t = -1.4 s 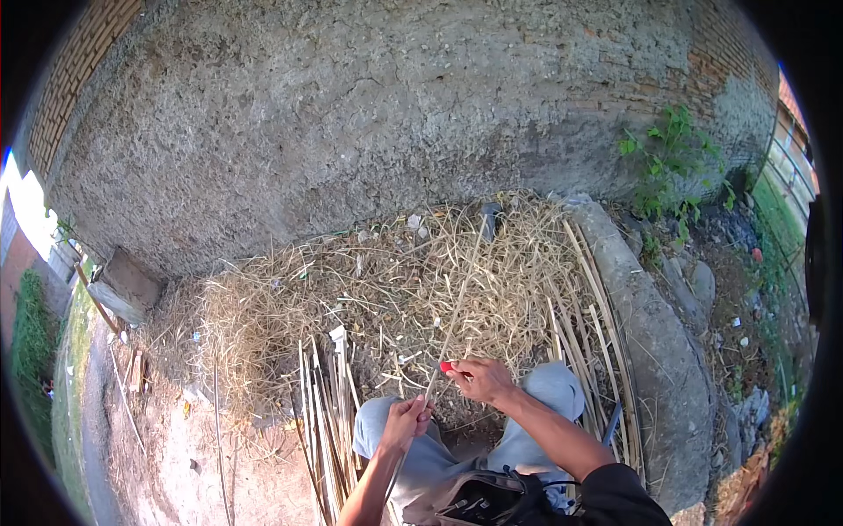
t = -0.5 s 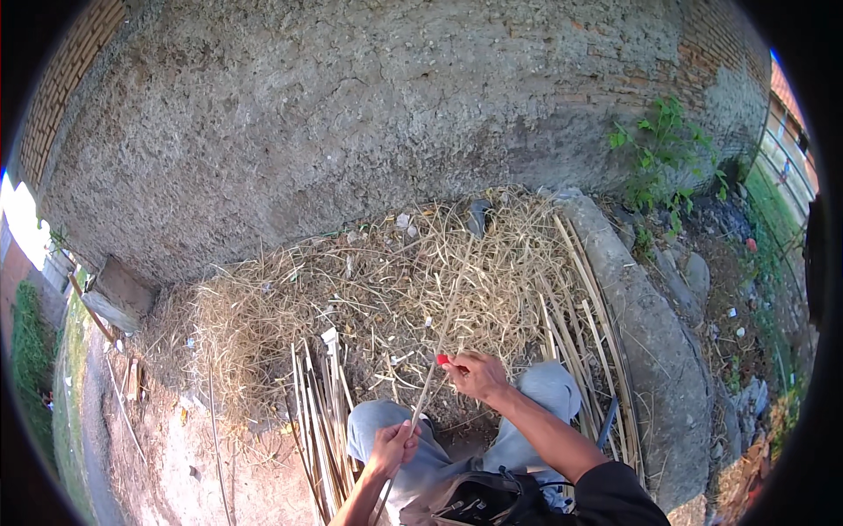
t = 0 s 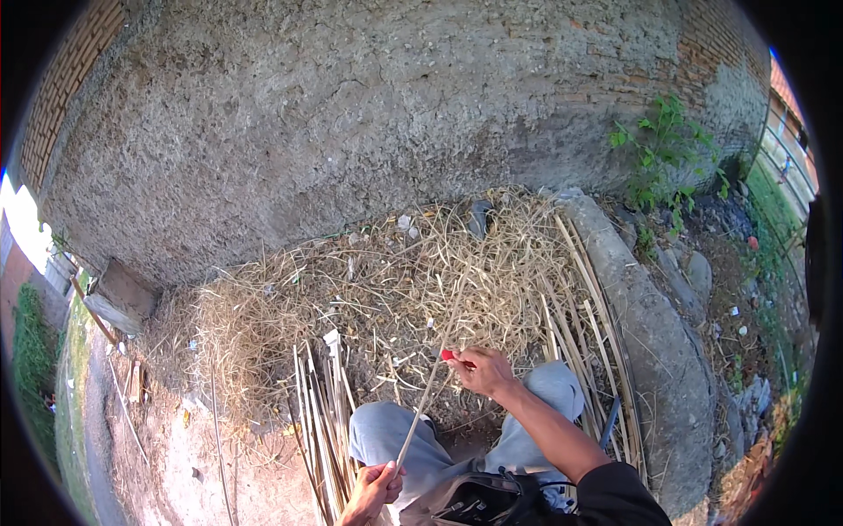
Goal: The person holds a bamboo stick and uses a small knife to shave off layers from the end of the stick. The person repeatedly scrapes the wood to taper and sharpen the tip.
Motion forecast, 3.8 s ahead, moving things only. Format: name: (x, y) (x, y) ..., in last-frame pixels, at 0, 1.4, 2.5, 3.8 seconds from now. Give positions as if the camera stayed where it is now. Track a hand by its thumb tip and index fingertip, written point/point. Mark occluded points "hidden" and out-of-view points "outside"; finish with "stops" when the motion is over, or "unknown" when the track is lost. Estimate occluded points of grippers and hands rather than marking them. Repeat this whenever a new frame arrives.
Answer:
long thin bamboo strip: (424, 398) (417, 429) (415, 417) (449, 381)
red utility knife: (462, 362) (476, 341) (508, 343) (520, 333)
left hand: (393, 464)/(405, 476) outside (372, 505)/(382, 506) (412, 415)/(413, 428)
right hand: (452, 363)/(459, 362) (466, 340)/(476, 341) (501, 324)/(505, 333) (514, 327)/(515, 323)

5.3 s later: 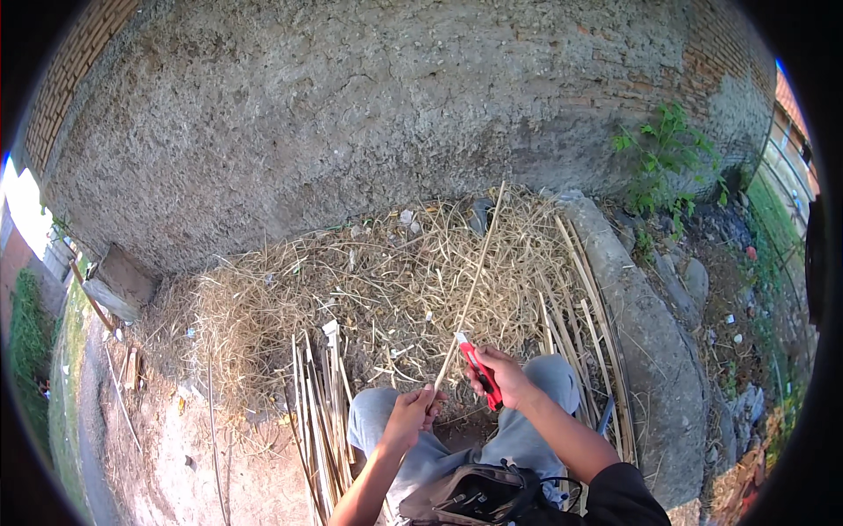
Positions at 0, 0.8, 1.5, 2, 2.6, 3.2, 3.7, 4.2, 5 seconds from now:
long thin bamboo strip: (452, 350) (452, 353) (446, 368) (451, 376) (438, 383) (410, 378) (411, 370) (414, 343) (424, 347)
red utility knife: (479, 371) (467, 384) (470, 364) (499, 318) (500, 294) (530, 305) (536, 283) (557, 302) (563, 307)
left hand: (429, 387)/(443, 399) (431, 390)/(443, 405) (425, 405)/(434, 423) (411, 450)/(413, 464) (384, 473)/(387, 484) (350, 464)/(363, 474) (359, 407)/(366, 415) (375, 368)/(370, 358) (383, 372)/(376, 361)
right hand: (478, 350)/(475, 360) (456, 387)/(464, 382) (456, 371)/(463, 366) (489, 320)/(496, 319) (491, 294)/(498, 297) (519, 312)/(532, 308) (533, 259)/(523, 261) (553, 277)/(548, 284) (560, 281)/(558, 285)

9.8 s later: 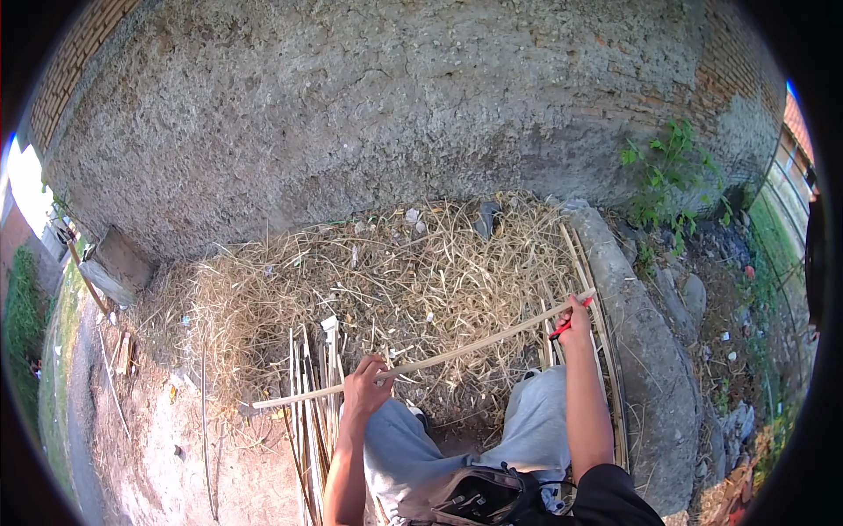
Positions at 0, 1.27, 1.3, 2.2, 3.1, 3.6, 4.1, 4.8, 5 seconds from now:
long thin bamboo strip: (429, 362) (372, 347) (372, 344) (413, 184) (478, 61) (449, 305) (459, 345) (467, 352) (465, 353)
red utility knife: (570, 320) (530, 310) (521, 315) (513, 314) (520, 312) (506, 315) (504, 316) (533, 309) (530, 310)
left hand: (392, 376)/(384, 371) (371, 348)/(371, 346) (371, 346)/(372, 343) (448, 300)/(426, 281) (363, 228)/(370, 216) (411, 357)/(422, 359) (437, 371)/(448, 374) (397, 416)/(408, 420) (400, 416)/(410, 417)
right hand: (572, 292)/(571, 303) (517, 309)/(522, 305) (496, 321)/(500, 316) (489, 315)/(489, 315) (501, 298)/(499, 305) (487, 307)/(482, 314) (481, 309)/(480, 316) (517, 291)/(516, 294) (517, 290)/(517, 294)

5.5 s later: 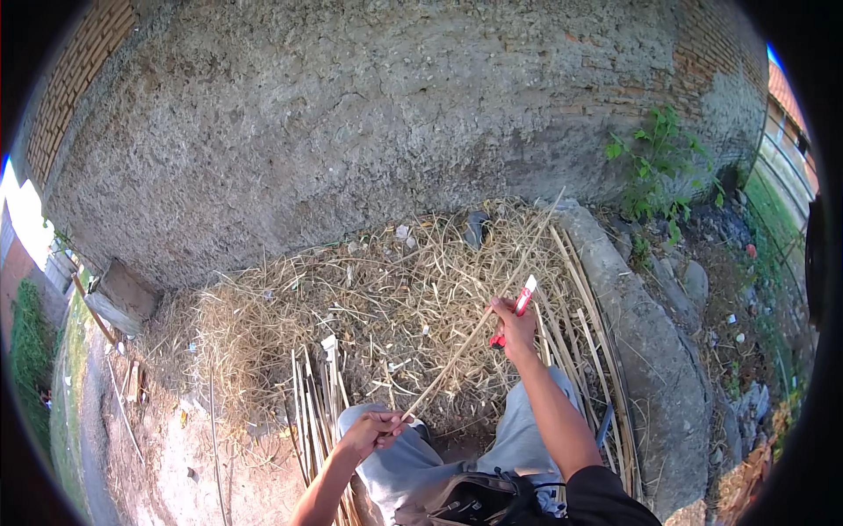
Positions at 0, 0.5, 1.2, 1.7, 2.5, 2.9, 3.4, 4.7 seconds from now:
long thin bamboo strip: (457, 355) (462, 343) (462, 344) (466, 309) (338, 123) (353, 267) (408, 312) (434, 361)
red utility knife: (515, 312) (508, 315) (508, 314) (488, 321) (464, 202) (446, 259) (517, 291) (458, 375)
left hand: (397, 420)/(409, 421) (393, 424)/(402, 427) (399, 426)/(409, 429) (401, 409)/(403, 409) (296, 387)/(282, 370) (321, 350)/(289, 326) (362, 370)/(360, 365) (426, 391)/(425, 395)
right hand: (497, 300)/(495, 303) (485, 304)/(486, 306) (487, 303)/(487, 305) (464, 312)/(460, 311) (426, 204)/(432, 204) (419, 277)/(425, 259) (465, 292)/(480, 281) (451, 374)/(460, 374)

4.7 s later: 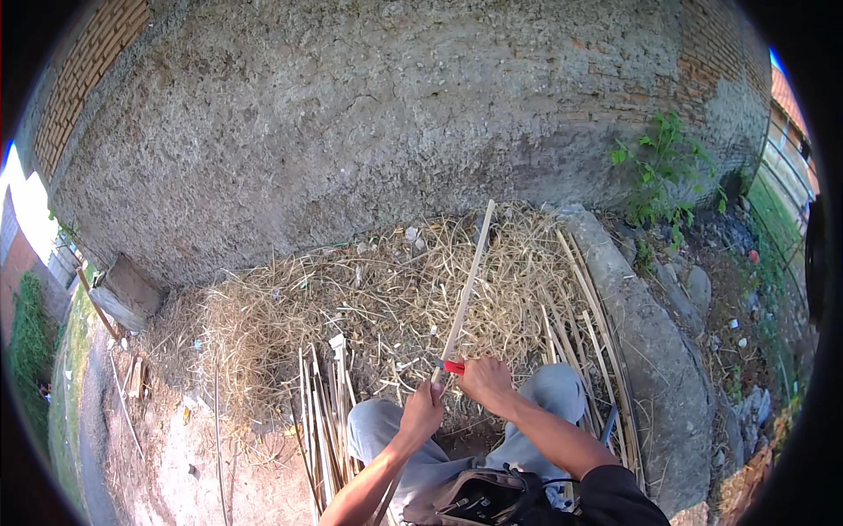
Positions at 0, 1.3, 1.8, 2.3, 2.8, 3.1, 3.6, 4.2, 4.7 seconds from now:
long thin bamboo strip: (445, 356) (444, 361) (446, 361) (457, 364) (451, 357) (463, 380) (455, 383) (410, 403) (432, 362)
red utility knife: (468, 371) (470, 370) (469, 371) (499, 336) (477, 370) (508, 339) (516, 311) (552, 291) (468, 369)
left hand: (437, 386)/(436, 391) (435, 392)/(438, 398) (438, 391)/(438, 394) (441, 408)/(438, 411) (439, 396)/(436, 393) (446, 416)/(446, 414) (421, 452)/(422, 449) (368, 482)/(371, 481) (421, 398)/(424, 404)
right hand: (462, 369)/(470, 370) (464, 374)/(470, 372) (461, 376)/(472, 377) (493, 342)/(498, 340) (469, 376)/(474, 375) (501, 341)/(502, 341) (512, 310)/(513, 313) (547, 293)/(550, 291) (459, 374)/(467, 374)

